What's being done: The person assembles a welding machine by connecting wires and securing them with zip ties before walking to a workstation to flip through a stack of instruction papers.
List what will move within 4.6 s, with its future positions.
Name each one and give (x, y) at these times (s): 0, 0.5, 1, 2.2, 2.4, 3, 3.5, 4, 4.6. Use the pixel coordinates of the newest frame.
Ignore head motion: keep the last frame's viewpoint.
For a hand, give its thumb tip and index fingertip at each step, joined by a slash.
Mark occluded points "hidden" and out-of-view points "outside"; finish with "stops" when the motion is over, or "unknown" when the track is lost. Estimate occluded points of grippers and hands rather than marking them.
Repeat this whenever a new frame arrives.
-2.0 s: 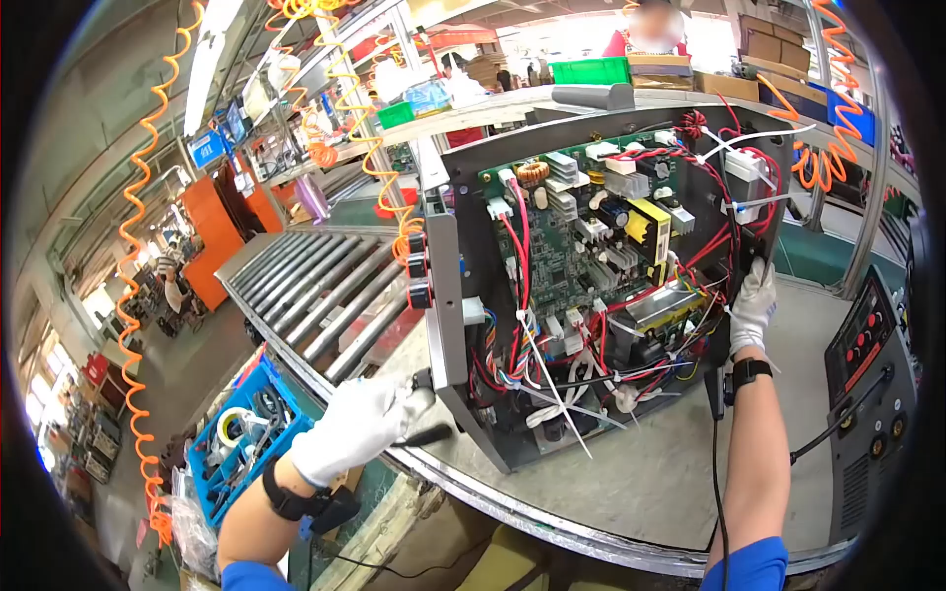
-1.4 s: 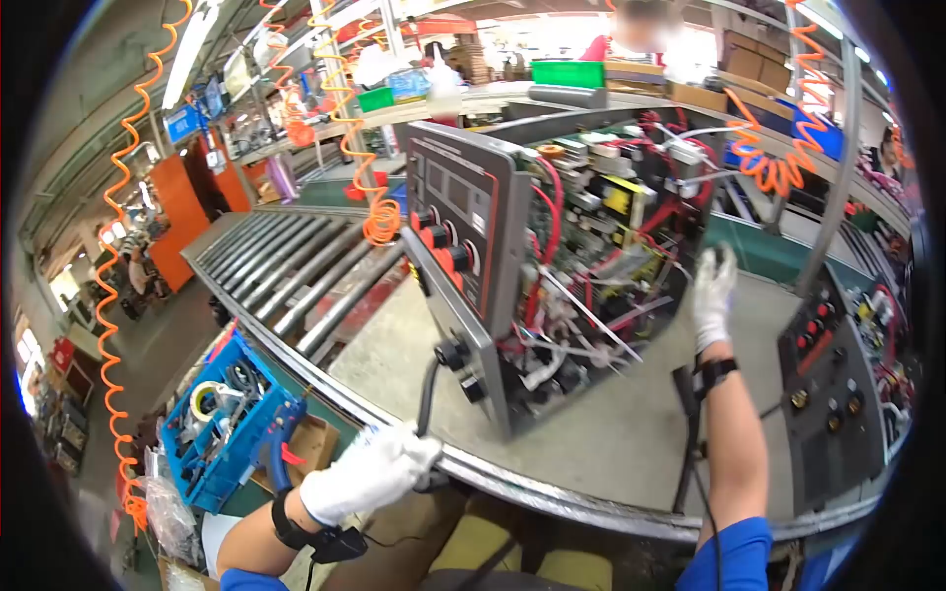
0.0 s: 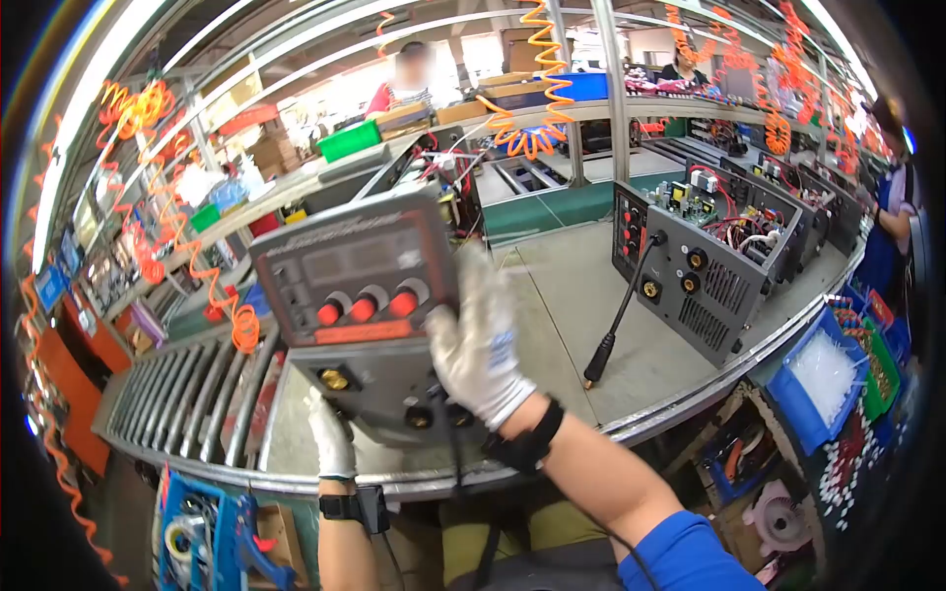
open grey welding machine: (387, 303) (506, 279) (524, 273) (447, 308) (440, 306) (432, 295) (426, 311) (430, 343) (432, 330)
bundle of white zip ties: hidden hidden hidden hidden hidden hidden hidden (284, 358) (333, 394)
left hand: (313, 393)/(335, 397) (387, 408)/(396, 408) (381, 310)/(377, 302) (329, 449)/(303, 444) (308, 422)/(286, 405) (306, 344)/(288, 328) (298, 347)/(280, 335) (283, 357)/(279, 358) (355, 387)/(382, 385)
right hand: (435, 316)/(470, 254) (633, 253)/(645, 201) (431, 430)/(480, 346) (582, 341)/(609, 305) (563, 303)/(581, 267) (515, 211)/(517, 188) (511, 222)/(507, 198) (515, 240)/(520, 220) (332, 301)/(329, 300)

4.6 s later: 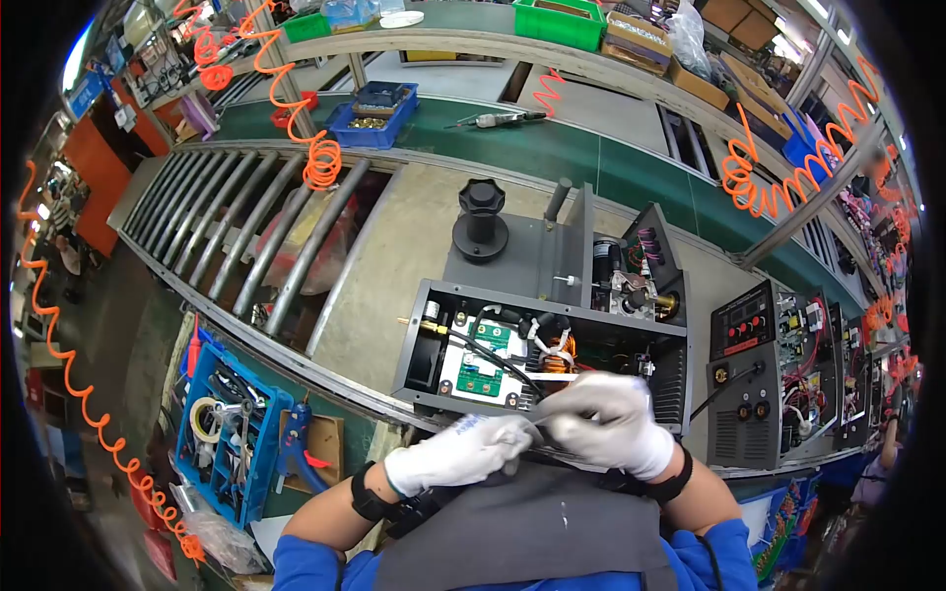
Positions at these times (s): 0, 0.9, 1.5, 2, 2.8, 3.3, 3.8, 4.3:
bundle of white zip ties: (480, 428) (522, 374) (460, 310) (455, 284) (491, 277) (493, 278) (493, 277) (487, 271)
white zip tie: (544, 423) (649, 375) (530, 363) (535, 372) (524, 342) (520, 330) (521, 328) (506, 336)
black rubber hose: (506, 365) (506, 365) (543, 325) (539, 326) (528, 308) (526, 304) (525, 305) (489, 329)
left hand: (513, 446)/(532, 440) (569, 402)/(563, 390) (492, 319)/(478, 314) (497, 308)/(495, 278) (493, 308)/(496, 273) (493, 307)/(494, 277) (491, 305)/(495, 279) (505, 281)/(473, 282)
right hand: (555, 418)/(549, 410) (683, 406)/(676, 402) (568, 403)/(566, 396) (588, 402)/(580, 394) (538, 371)/(530, 345) (534, 374)/(525, 345) (535, 373)/(530, 344) (494, 365)/(498, 343)

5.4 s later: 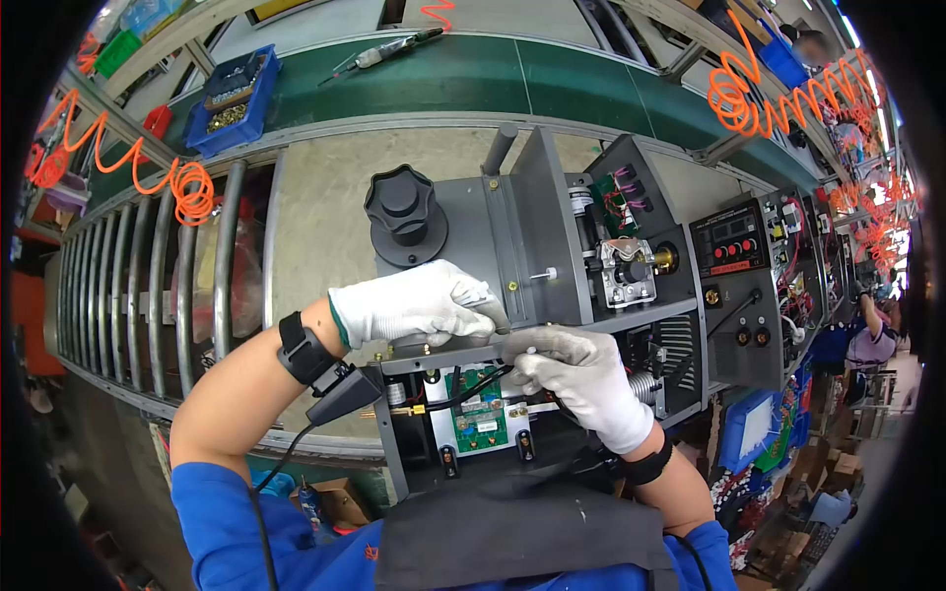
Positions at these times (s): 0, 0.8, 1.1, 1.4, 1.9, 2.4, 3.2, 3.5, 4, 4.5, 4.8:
bundle of white zip ties: (470, 303) (480, 267) (466, 269) (467, 268) (482, 297) (487, 306) (495, 294) (487, 294) (463, 283) (466, 298) (474, 302)
white zip tie: (495, 340) (482, 325) (474, 324) (478, 327) (485, 335) (482, 340) (504, 345) (499, 349) (485, 336) (485, 335) (483, 343)
left hand: (491, 330)/(495, 331) (495, 302)/(499, 300) (487, 303)/(492, 300) (489, 308)/(498, 305) (469, 323)/(488, 327) (465, 325)/(477, 330) (494, 340)/(503, 333) (485, 331)/(498, 330) (478, 315)/(490, 326) (470, 321)/(458, 332) (467, 328)/(459, 332)
right hand: (522, 355)/(505, 348) (508, 406)/(504, 384) (503, 403)/(525, 397) (503, 392)/(516, 395) (507, 376)/(529, 386) (505, 387)/(517, 380) (500, 369)/(495, 370) (500, 367)/(496, 366) (504, 380)/(506, 377) stops

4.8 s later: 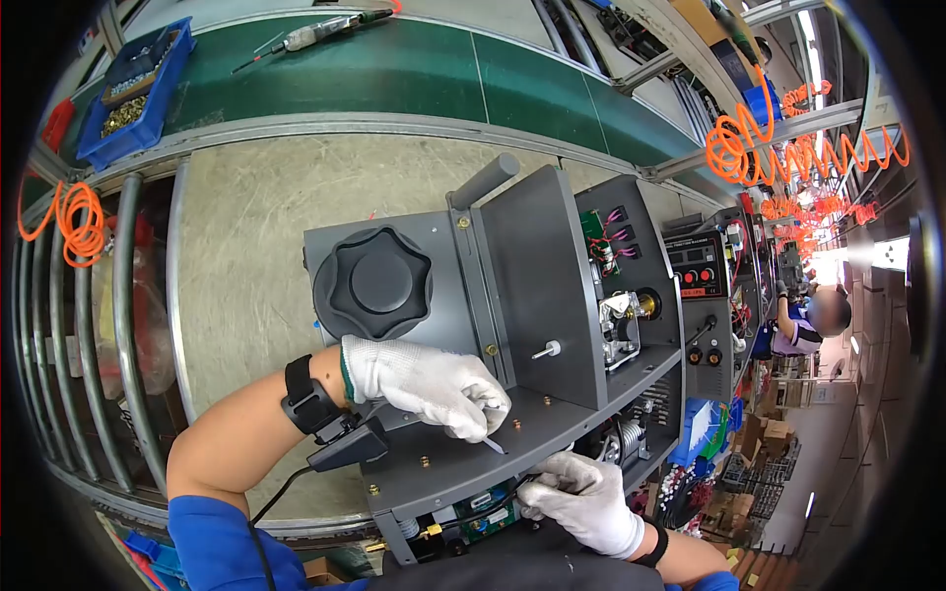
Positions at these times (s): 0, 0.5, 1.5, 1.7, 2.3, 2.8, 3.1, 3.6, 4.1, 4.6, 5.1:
bundle of white zip ties: (480, 402) (492, 410) (482, 430) (407, 539) (437, 515) (463, 507) (472, 515) (502, 520) (436, 547) (428, 545) (448, 550)
white zip tie: (495, 446) (502, 450) (539, 509) (536, 512) (542, 503) (538, 504) (562, 504) (547, 506) (551, 496) (546, 495) (550, 503)
left hand: (479, 437)/(467, 439) (495, 450)/(482, 444) (488, 464)/(488, 423) (487, 537)/(483, 520) (497, 502)/(527, 472) (511, 502)/(533, 478) (520, 504)/(539, 487) (528, 525)/(525, 496) (535, 492)/(534, 468) (525, 495)/(524, 471) (519, 519)/(541, 495)
right hand: (523, 487)/(516, 467) (525, 485)/(516, 472) (541, 488)/(529, 483) (533, 491)/(531, 490) (539, 496)/(530, 488) (512, 530)/(505, 499) (559, 508)/(544, 494) (525, 496)/(523, 480) (534, 502)/(532, 480) (534, 500)/(531, 472) (534, 500)/(528, 473)

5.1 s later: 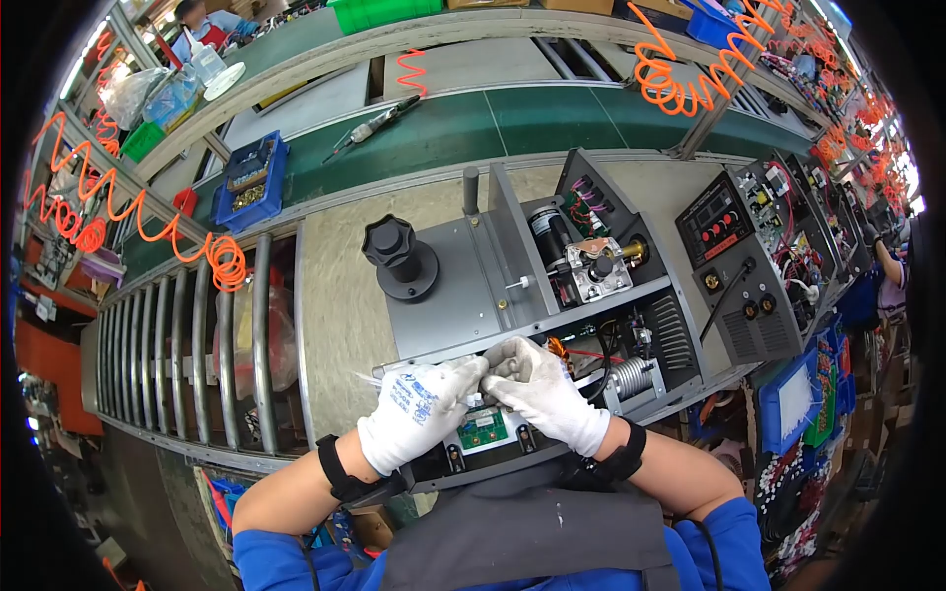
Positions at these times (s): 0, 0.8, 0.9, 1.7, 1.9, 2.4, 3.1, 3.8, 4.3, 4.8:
bundle of white zip ties: (399, 389) (388, 372) (372, 371) (333, 386) (342, 436) (364, 444) (502, 388) (528, 374) (492, 361) (434, 336)
black rubber hose: (494, 381) (494, 381) (494, 381) (494, 381) (494, 381) (517, 370) (531, 323) (543, 325) (552, 338) (561, 328)
left hand: (465, 389)/(481, 368) (458, 371)/(442, 338) (458, 372)/(441, 346) (413, 363)/(405, 341) (441, 423)/(436, 412) (450, 404)/(444, 387) (532, 370)/(523, 375) (531, 392)/(525, 380) (538, 374)/(494, 322) (527, 349)/(510, 326)
right hand: (489, 386)/(487, 364) (497, 422)/(487, 401) (500, 421)/(487, 390) (620, 368)/(602, 357) (622, 365)/(607, 349) (586, 388)/(584, 373) (592, 307)/(592, 309) (590, 312)/(599, 309) (600, 334)/(622, 341) (598, 327)/(622, 331)

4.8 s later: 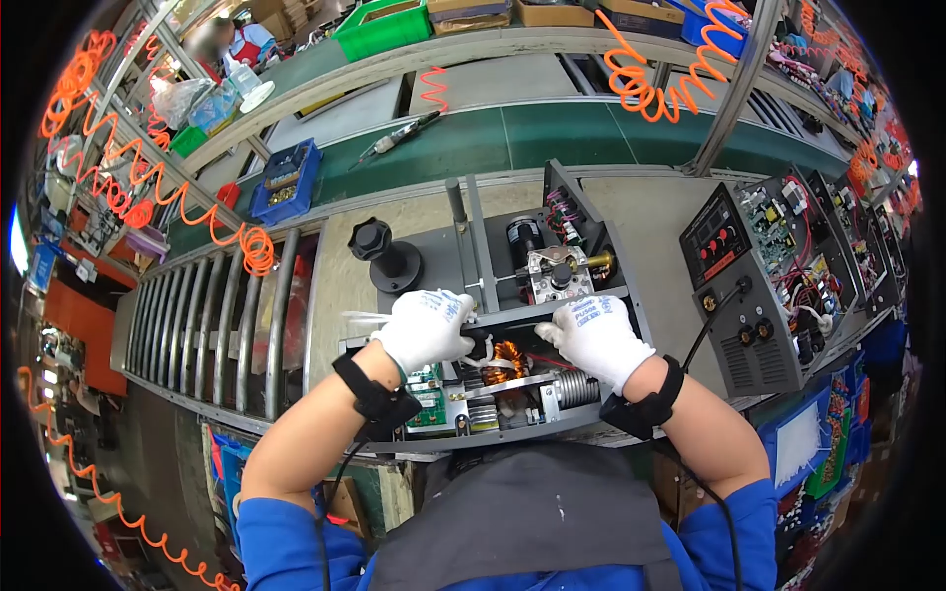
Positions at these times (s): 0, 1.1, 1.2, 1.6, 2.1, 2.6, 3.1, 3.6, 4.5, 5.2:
bundle of white zip ties: (384, 318) (536, 472) (531, 475) (446, 471) (415, 390) (450, 291) (450, 291) (448, 293) hidden (515, 288)
white zip tie: hidden (555, 476) (550, 479) (545, 466) (591, 396) (557, 331) (558, 332) (561, 328) (563, 331) (554, 337)
left hand: (467, 341)/(456, 319) (542, 482)/(554, 459) (542, 484)/(549, 464) (536, 488)/(542, 449) (503, 406)/(499, 370) (519, 325)/(519, 302) (518, 319)/(530, 293) (519, 320)/(535, 286) unknown
right hand: (539, 330)/(570, 339) (554, 491)/(558, 479) (546, 490)/(552, 479) (561, 479)/(570, 473) (603, 414)/(603, 412) (580, 348)/(591, 354) (578, 345)/(587, 350) (582, 344)/(589, 349) (583, 342)/(591, 347) (563, 337)/(570, 344)

